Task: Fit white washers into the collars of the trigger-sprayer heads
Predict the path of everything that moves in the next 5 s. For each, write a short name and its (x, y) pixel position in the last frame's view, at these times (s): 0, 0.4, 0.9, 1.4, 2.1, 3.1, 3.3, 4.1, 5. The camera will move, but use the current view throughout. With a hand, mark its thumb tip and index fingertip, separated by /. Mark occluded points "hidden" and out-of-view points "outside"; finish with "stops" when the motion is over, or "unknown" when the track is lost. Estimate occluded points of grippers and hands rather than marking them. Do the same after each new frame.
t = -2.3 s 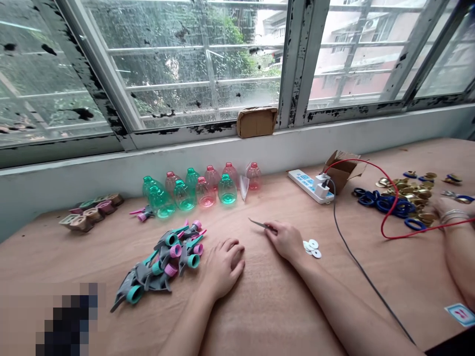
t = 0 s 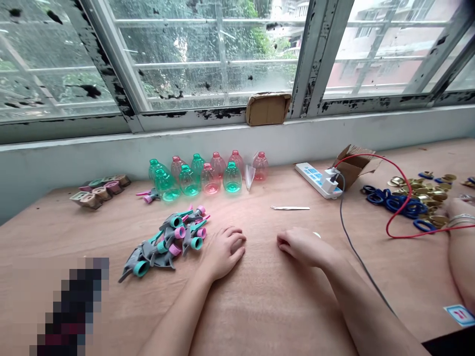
grey and teal sprayer head: (193, 238) (193, 238) (193, 238) (193, 238) hidden (248, 265) (249, 260) (244, 246) (242, 244)
white washer: hidden hidden hidden hidden hidden hidden (314, 237) (249, 249) (247, 248)
left hand: (243, 248)/(247, 243) (244, 248)/(248, 243) (243, 248)/(247, 243) (243, 248)/(246, 244) (210, 230)/(213, 218) (250, 285)/(259, 270) (251, 274)/(259, 264) (248, 259)/(252, 246) (247, 256)/(251, 244)
right hand: (282, 244)/(282, 252) (289, 242)/(283, 246) (286, 244)/(285, 250) (313, 197)/(312, 180) (297, 223)/(298, 221) (320, 237)/(315, 236) (317, 238)/(313, 237) (248, 252)/(253, 251) (251, 250)/(247, 251)

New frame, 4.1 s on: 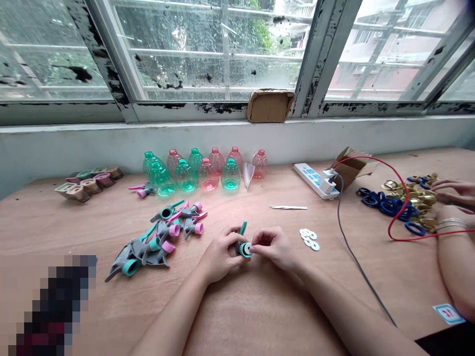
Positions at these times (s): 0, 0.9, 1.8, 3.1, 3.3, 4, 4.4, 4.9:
grey and teal sprayer head: (242, 245) (240, 243) (243, 242) (254, 206) stops
grey and pink sprayer head: (194, 226) (194, 226) (194, 226) (196, 223) (221, 226) (240, 242) (242, 243) (242, 245)
white washer: hidden hidden hidden hidden hidden (299, 232) (249, 244) (247, 246)
left hand: (246, 258)/(250, 246) (245, 255)/(249, 243) (244, 254)/(250, 241) (225, 235)/(225, 229) (237, 244)/(241, 232) (238, 249)/(250, 232) (244, 250)/(250, 238) (244, 253)/(251, 242)
right hand: (247, 251)/(252, 250) (250, 249)/(246, 251) (251, 255)/(246, 242) (272, 226)/(268, 213) (302, 219)/(304, 218) (291, 229)/(294, 233) (250, 245)/(252, 245) (247, 245)/(252, 248)

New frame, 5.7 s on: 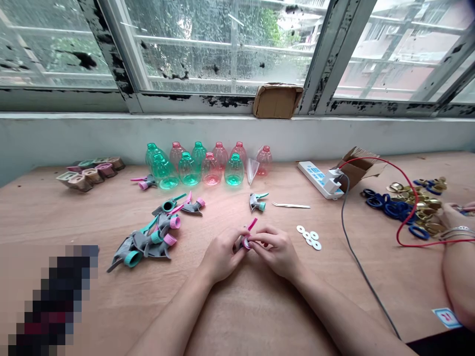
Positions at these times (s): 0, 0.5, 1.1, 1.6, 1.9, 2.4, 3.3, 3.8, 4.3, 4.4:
right hand: (251, 243)/(246, 242) (251, 245)/(245, 245) (251, 248)/(246, 250) (251, 248)/(247, 251) (252, 247)/(247, 248) (252, 250)/(248, 254) (253, 250)/(250, 254) (256, 246)/(251, 247) (256, 245)/(251, 244) (256, 246)/(251, 241)

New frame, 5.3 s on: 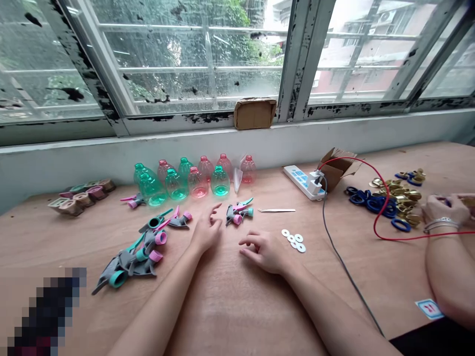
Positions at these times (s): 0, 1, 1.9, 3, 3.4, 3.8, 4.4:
grey and pink sprayer head: (179, 221) (209, 233) (224, 256) stops
white washer: (285, 232) (285, 232) hidden (247, 237) (251, 237) (247, 242) (233, 259)
left hand: (218, 220)/(223, 204) (214, 243)/(222, 235) (228, 263)/(236, 254) (235, 267)/(240, 250) (235, 268)/(242, 255) stops
right hand: (242, 251)/(240, 247) (285, 233)/(285, 233) (274, 237)/(273, 233) (249, 237)/(250, 238) (251, 238)/(251, 241) (246, 243)/(251, 245) (233, 259)/(240, 262)

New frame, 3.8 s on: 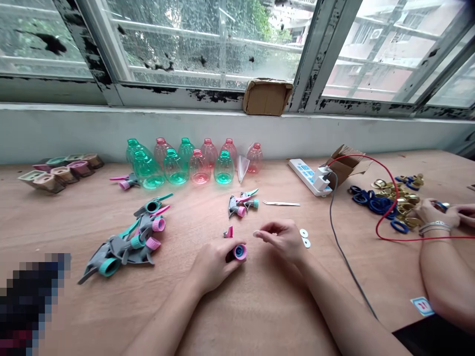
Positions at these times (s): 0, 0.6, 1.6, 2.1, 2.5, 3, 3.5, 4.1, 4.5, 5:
grey and pink sprayer head: (234, 249) (234, 249) (234, 248) (236, 248) (235, 248) (235, 249) (235, 246) (218, 227) (227, 207) (219, 211)
white washer: (257, 234) (241, 252) (239, 253) (241, 253) (238, 251) (239, 252) (239, 250) (223, 230) (231, 208) hidden
left hand: (239, 258)/(247, 247) (241, 259)/(248, 250) (240, 258)/(247, 254) (242, 257)/(248, 253) (241, 258)/(251, 247) (240, 258)/(251, 250) (241, 257)/(248, 245) (224, 238)/(229, 222) (224, 215)/(233, 201) (166, 199)/(157, 197)
right hand: (255, 235)/(258, 237) (239, 251)/(247, 254) (241, 252)/(248, 252) (242, 249)/(249, 249) (244, 252)/(240, 253) (241, 253)/(237, 254) (249, 245)/(244, 246) (250, 250)/(245, 250) (253, 242)/(248, 245) (252, 248)/(249, 252)

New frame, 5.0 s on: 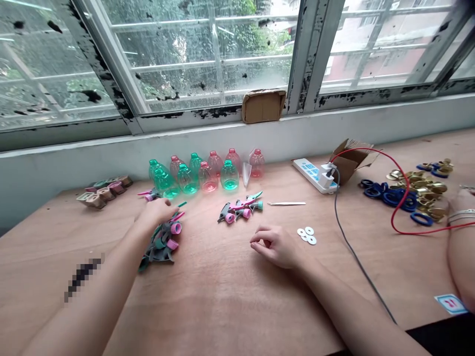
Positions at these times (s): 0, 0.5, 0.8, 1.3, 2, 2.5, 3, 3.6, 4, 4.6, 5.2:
grey and teal sprayer head: (170, 212) (191, 203) (230, 237) (233, 241) (241, 246) stops
white washer: (301, 231) (301, 232) (301, 232) (301, 232) (257, 241) (244, 248) (243, 250) (242, 249) (241, 250) (243, 251) hidden
left hand: (182, 206)/(174, 204) (203, 206)/(198, 200) (238, 236)/(236, 231) (238, 247)/(244, 237) (243, 255)/(252, 246) (249, 255)/(245, 255) (247, 256)/(247, 253) (247, 255)/(247, 250) (246, 257)/(245, 253) stops
right hand: (255, 244)/(253, 248) (273, 225)/(272, 224) (300, 229)/(297, 225) (301, 233)/(302, 232) (256, 245)/(261, 242) (244, 249)/(246, 247) (243, 250)/(249, 249) (243, 251)/(250, 249) (247, 253)/(244, 255) stops

